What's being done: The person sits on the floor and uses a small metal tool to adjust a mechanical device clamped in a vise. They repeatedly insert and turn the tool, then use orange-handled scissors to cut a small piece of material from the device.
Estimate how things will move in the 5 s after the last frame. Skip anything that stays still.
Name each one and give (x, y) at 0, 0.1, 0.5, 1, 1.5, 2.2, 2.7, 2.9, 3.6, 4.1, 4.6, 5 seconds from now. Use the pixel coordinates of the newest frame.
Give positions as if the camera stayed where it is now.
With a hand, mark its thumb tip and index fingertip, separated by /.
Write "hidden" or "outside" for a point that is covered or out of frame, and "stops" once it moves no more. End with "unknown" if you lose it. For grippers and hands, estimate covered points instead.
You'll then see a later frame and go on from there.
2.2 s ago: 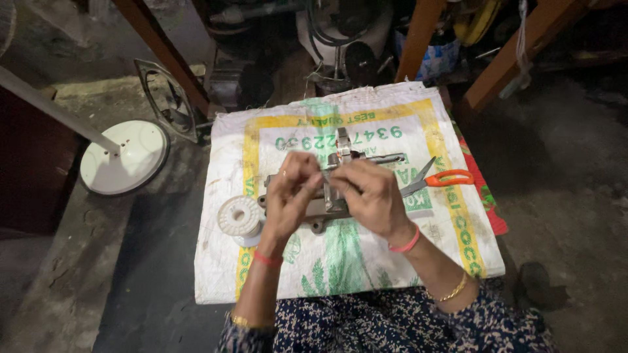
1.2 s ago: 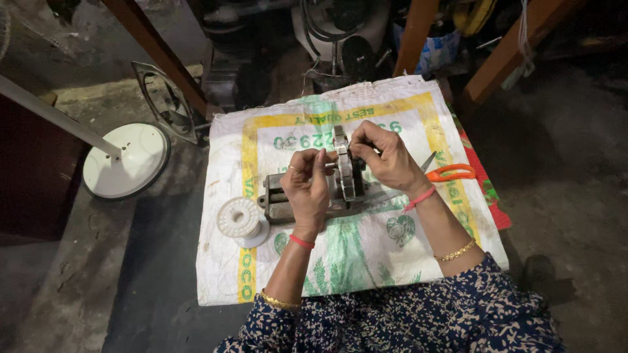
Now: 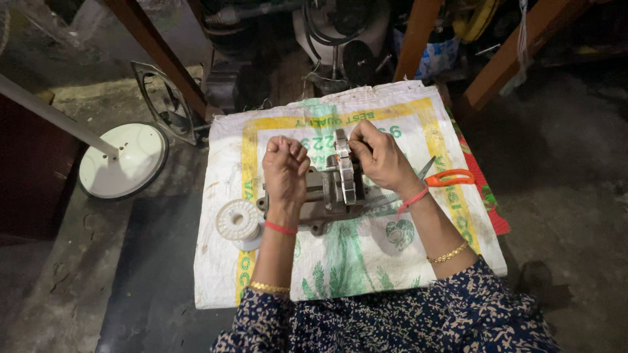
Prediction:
slotted metal motor stator: (344, 167) (344, 167) (344, 167) (344, 167) (344, 170) (344, 159) (344, 154) (344, 158) (347, 159) (345, 153) (348, 157) (344, 171)
left hand: (284, 140)/(287, 146) (290, 150)/(291, 156) (305, 161)/(308, 168) (306, 162)/(307, 169) (334, 160)/(330, 144) (335, 165)/(335, 151) (333, 169)/(336, 151) (332, 168)/(333, 152) (336, 147)/(338, 164) (336, 146)/(338, 161) (337, 145)/(338, 160) (332, 170)/(330, 177)
right hand: (351, 141)/(359, 143) (352, 142)/(358, 143) (350, 148)/(353, 147) (349, 148)/(352, 145) (358, 158)/(354, 148) (358, 160)/(354, 152) (359, 161)/(352, 152) (358, 159)/(354, 152) (357, 147)/(361, 141) (360, 144)/(363, 138) (358, 145)/(360, 142) (380, 158)/(364, 145)

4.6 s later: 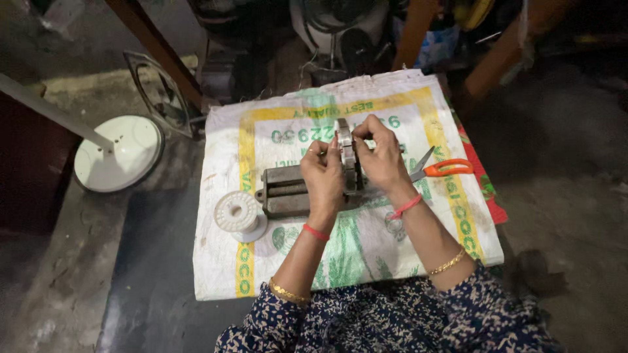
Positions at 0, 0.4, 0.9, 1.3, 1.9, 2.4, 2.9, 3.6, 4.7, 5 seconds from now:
slotted metal motor stator: (347, 157) (344, 175) (334, 181) stops
thin white thread: hidden hidden (330, 187) (318, 192) (339, 148) (333, 151) stops
left hand: (335, 141)/(336, 156) (330, 167)/(327, 175) (313, 195)/(312, 191) (315, 192)/(314, 191) (324, 151)/(326, 155) (317, 149)/(321, 153) (315, 144)/(319, 150) (314, 146)/(318, 153) (302, 130)/(307, 135) (301, 129)/(304, 136)
right hand: (357, 141)/(359, 138) (380, 156)/(363, 142) (341, 191)/(335, 171) (328, 193)/(321, 186) (354, 144)/(356, 144) (355, 151)/(360, 154) (353, 138)/(357, 142) stops

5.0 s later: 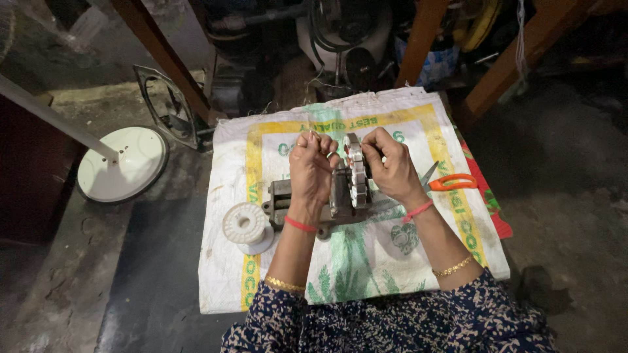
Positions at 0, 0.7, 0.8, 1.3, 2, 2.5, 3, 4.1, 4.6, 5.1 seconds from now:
thin white thread: (339, 158) (336, 171) (336, 172) (327, 191) (338, 174) (349, 153) (339, 170) (334, 170) (333, 197) (347, 161)
left hand: (312, 135)/(315, 142) (310, 171)/(312, 176) (309, 171)/(312, 176) (319, 191)/(323, 195) (332, 169)/(336, 173) (340, 154)/(339, 158) (326, 146)/(327, 155) (321, 177)/(314, 190) (330, 206)/(325, 210) (335, 164)/(334, 169)
right hand: (364, 145)/(367, 146) (364, 149)/(366, 145) (366, 155)/(364, 147) (351, 194)/(339, 175) (344, 184)/(348, 185) (367, 154)/(374, 156) (368, 150)/(378, 153) (366, 148)/(371, 147) (341, 200)/(335, 186) (355, 164)/(356, 163)

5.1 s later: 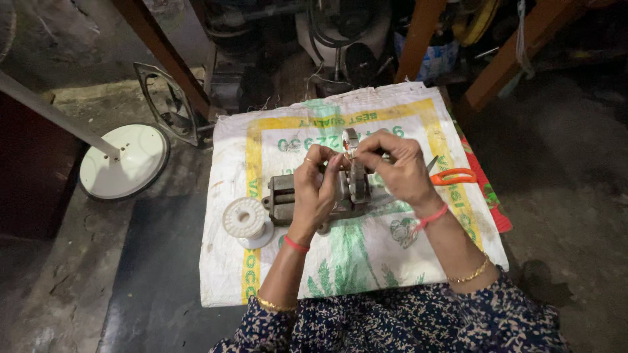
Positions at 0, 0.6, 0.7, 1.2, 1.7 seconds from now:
thin white thread: (349, 155) (348, 154) (347, 155) (343, 162) (340, 164)
left hand: (338, 158)/(337, 164) (340, 149)/(335, 158) (340, 149)/(335, 158) (332, 143)/(329, 154) (324, 148)/(318, 162)
right hand: (358, 158)/(359, 157) (370, 150)/(377, 149) (373, 152)/(379, 150) (373, 142)/(379, 142) (369, 151)/(373, 148)

